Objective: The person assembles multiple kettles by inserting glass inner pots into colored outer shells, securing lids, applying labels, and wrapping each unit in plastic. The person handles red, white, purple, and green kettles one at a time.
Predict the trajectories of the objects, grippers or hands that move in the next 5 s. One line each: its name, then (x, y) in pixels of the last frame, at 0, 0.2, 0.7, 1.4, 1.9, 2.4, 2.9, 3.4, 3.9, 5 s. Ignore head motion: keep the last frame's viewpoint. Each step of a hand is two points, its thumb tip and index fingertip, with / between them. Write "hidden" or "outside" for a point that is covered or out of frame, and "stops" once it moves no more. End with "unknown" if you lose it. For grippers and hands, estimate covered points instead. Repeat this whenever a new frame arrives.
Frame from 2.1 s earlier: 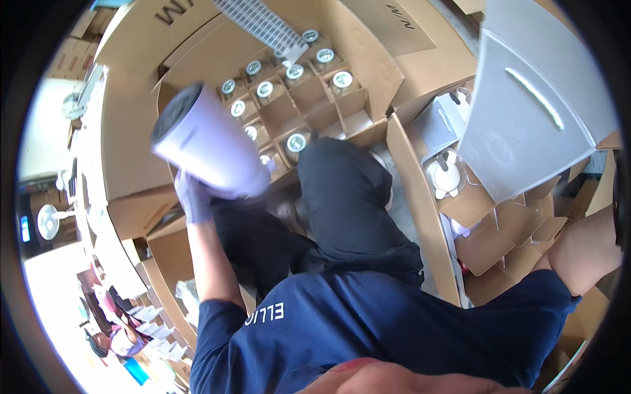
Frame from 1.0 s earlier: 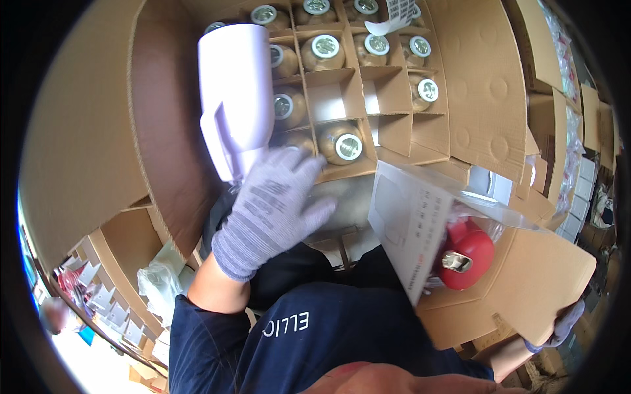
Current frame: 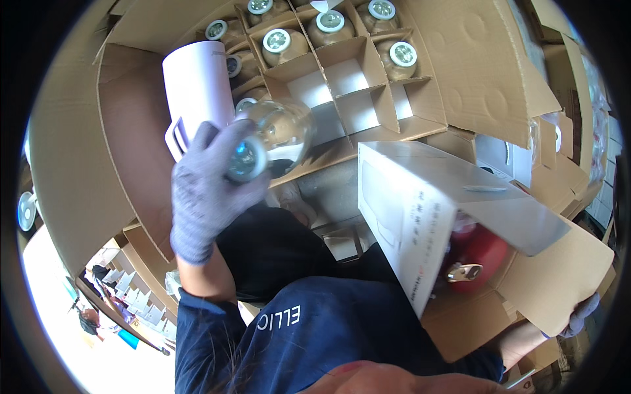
red kettle: (475, 258) (443, 249) (434, 230) (437, 311) (372, 364) (210, 380) (225, 343) (240, 329) (298, 262) (284, 299)
white-and-brown kettle box: (449, 236) (439, 229) (443, 257) (451, 357) outside (366, 355) (328, 263) (345, 258) (362, 251) (342, 236)
glass inner pot: (271, 143) (309, 166) (325, 133) (323, 136) stops
left hand: (260, 174)/(248, 127) (301, 190)/(300, 141) (318, 145)/(320, 117) (360, 249)/(409, 204) (334, 373)/(330, 376) outside (189, 382)/(173, 374) (210, 363)/(189, 356) (257, 279)/(230, 271) (241, 339)/(220, 323)
right hand: (576, 296)/(589, 291) (566, 293)/(578, 289) (540, 302)/(555, 296) (483, 352)/(488, 351) outside (446, 345)/(443, 342) (421, 272)/(415, 264) (408, 260)/(401, 253) (412, 250)/(405, 242) (368, 255)/(368, 248)

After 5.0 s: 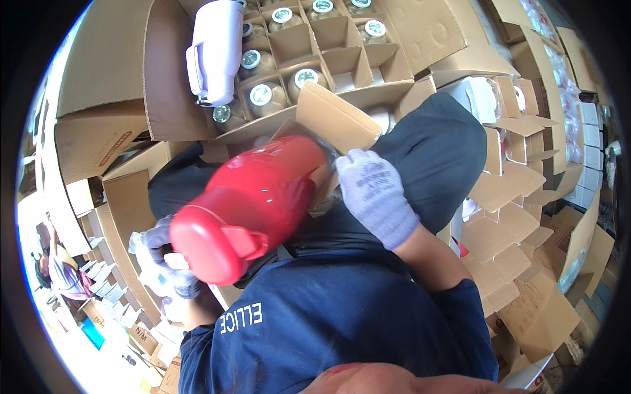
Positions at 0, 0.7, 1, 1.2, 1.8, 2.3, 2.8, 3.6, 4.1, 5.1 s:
red kettle: (254, 202) (209, 218) (234, 204) (233, 203) (255, 216) (303, 232) (319, 202) (308, 173) stops
white-and-brown kettle box: (320, 148) (349, 153) (346, 163) (336, 160) (320, 171) (324, 153) (310, 164) (306, 173) stops
open box with white kettle: (474, 157) (474, 157) (474, 157) (474, 157) (474, 157) (474, 157) (474, 157) (474, 157) (474, 157) (462, 159)
left hand: (194, 250)/(175, 232) (131, 267)/(121, 250) (158, 245)/(135, 226) (159, 248)/(130, 228) (213, 247)/(187, 237) (275, 286)/(266, 261) (298, 220)/(306, 207) (295, 174)/(300, 157) (424, 132)/(430, 117) (453, 135)/(448, 133)
right hand: (347, 175)/(347, 168) (293, 180)/(289, 167) (326, 218)/(324, 211) (324, 220)/(319, 209) (330, 194)/(332, 171) (337, 158)/(336, 155) (336, 171)/(330, 171) (473, 199)/(474, 187) (401, 209)/(404, 201) (399, 208)/(403, 199)

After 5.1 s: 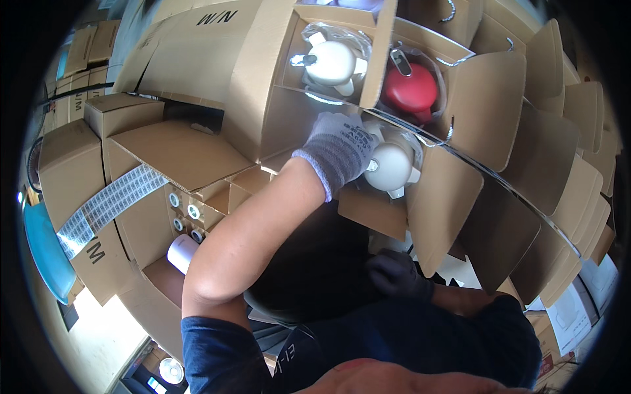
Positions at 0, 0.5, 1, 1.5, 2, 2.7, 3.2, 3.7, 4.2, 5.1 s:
red kettle: (303, 292) (303, 292) (303, 292) (303, 292) (303, 292) (303, 292) (309, 271) outside (240, 342) (305, 49)
white-and-brown kettle box: (292, 307) (292, 307) (292, 307) (292, 307) (292, 307) (292, 307) (306, 264) outside (249, 326) (313, 95)
open box with white kettle: (388, 167) (384, 168) (384, 167) (357, 160) (384, 172) stops
left hand: (358, 147)/(357, 146) (337, 146)/(346, 141) (357, 168)/(338, 144) (321, 142)/(318, 141) (317, 166)/(321, 162) (280, 328)/(269, 316) (283, 278)/(278, 273) (125, 388)/(112, 380) (145, 350)/(131, 339) (279, 191)/(258, 168)
right hand: (373, 276)/(370, 266) (368, 275)/(365, 266) (370, 273)/(367, 265) (370, 273)/(366, 265) (367, 272)/(365, 265) (315, 324)/(289, 310) (325, 262)/(322, 245) (268, 379)/outside (299, 256)/(318, 228) (324, 175)/(371, 122)

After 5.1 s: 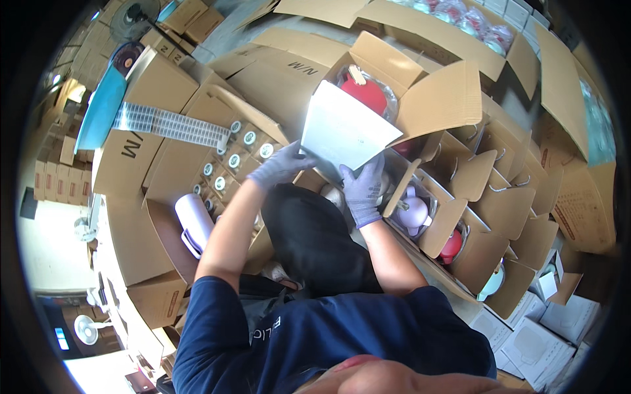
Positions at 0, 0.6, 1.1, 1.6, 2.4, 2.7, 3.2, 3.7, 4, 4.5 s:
lavender kettle with black base: (195, 225) (195, 225) (195, 225) (195, 225) (195, 225) (195, 225) (195, 225) (204, 225) (181, 257) (223, 255)
red kettle: (363, 96) (304, 120) (314, 125) hidden hidden hidden hidden hidden hidden hidden
white-and-brown kettle box: (357, 118) (327, 120) (308, 147) (346, 144) (333, 146) stops
small metal tool: hidden hidden hidden (255, 295) (257, 285) (258, 267) (262, 239) (267, 263) (270, 276) hidden
left hand: (316, 163)/(306, 154) (318, 162)/(311, 156) (281, 167)/(269, 148) (240, 283)/(239, 273) (242, 266)/(243, 252) (263, 235)/(260, 219) (214, 218)/(207, 211) (202, 233)/(200, 233) (184, 284)/(184, 279) (205, 289)/(204, 283)
right hand: (343, 168)/(378, 144) (333, 175)/(350, 148) (328, 160)/(350, 124) (347, 158)/(356, 136) (293, 186)/(297, 165) (273, 258)/(267, 226) (270, 240)/(266, 237) (265, 235)/(257, 228) (279, 251)/(279, 248) (313, 276)/(315, 273)

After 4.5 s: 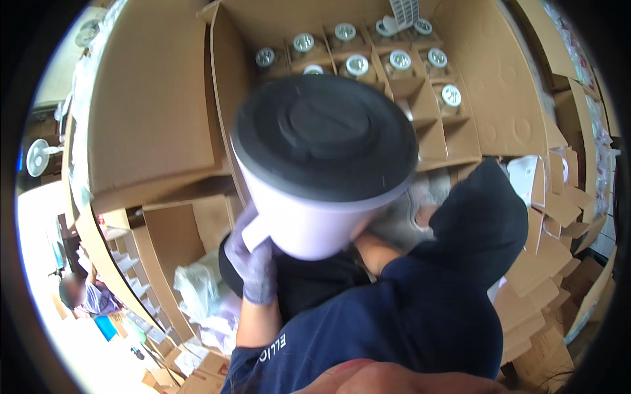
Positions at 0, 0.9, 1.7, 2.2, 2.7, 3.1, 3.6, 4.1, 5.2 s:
lavender kettle with black base: (317, 182) (346, 174) (382, 268) (385, 282) (393, 286) (395, 283) (376, 276) (336, 233) (406, 214)
small metal tool: hidden hidden hidden (422, 372) (443, 361) (456, 318) (440, 317) (495, 149) (511, 164)
left hand: (263, 233)/(255, 210) (306, 224)/(305, 210) (380, 247)/(375, 249) (389, 261)/(391, 259) (368, 273)/(365, 271) (347, 302)/(348, 295) (337, 290)/(341, 285) (321, 300)/(317, 276) (237, 279)/(226, 278)
right hand: (345, 219)/(347, 216) (337, 200)/(339, 196) (428, 325)/(426, 308) (435, 365)/(435, 364) (455, 351)/(457, 347) (457, 311)/(459, 314) (438, 321)/(449, 313) (501, 158)/(502, 145) (460, 198)/(456, 166)

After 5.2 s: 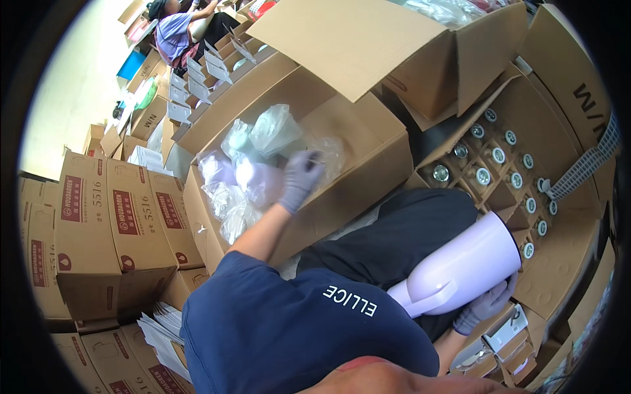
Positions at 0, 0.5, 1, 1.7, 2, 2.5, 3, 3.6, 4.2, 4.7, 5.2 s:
lavender kettle with black base: (458, 268) (449, 263) (466, 254) stops
clear plastic bag: (325, 158) (407, 153) (485, 178) (502, 162) (505, 159) (517, 164) (501, 172) (486, 155) (510, 157) (518, 160) (545, 162)
long strip of labels: (584, 165) (584, 165) (584, 165) (568, 168) (573, 161) (571, 164) (570, 185) stops
small barcode sticker: hidden hidden hidden hidden hidden hidden (520, 233) (517, 243) (515, 253) (508, 274) (508, 274)
left hand: (322, 167)/(316, 157) (404, 209)/(421, 187) (485, 155)/(490, 155) (526, 192)/(528, 171) (534, 196)/(536, 192) (533, 209)/(529, 204) (508, 186)/(514, 159) (467, 166)/(473, 154) (490, 173)/(495, 158) (497, 177)/(504, 158) (550, 154)/(554, 138)
right hand: (507, 282)/(514, 269) (460, 257)/(516, 216) (544, 226)/(556, 227) (549, 189)/(545, 177) (548, 210)/(558, 206) (540, 213)/(546, 209) (534, 241)/(537, 231) (523, 252)/(527, 243) (525, 283)/(527, 250) (529, 298)/(522, 276) (544, 280)/(563, 239)

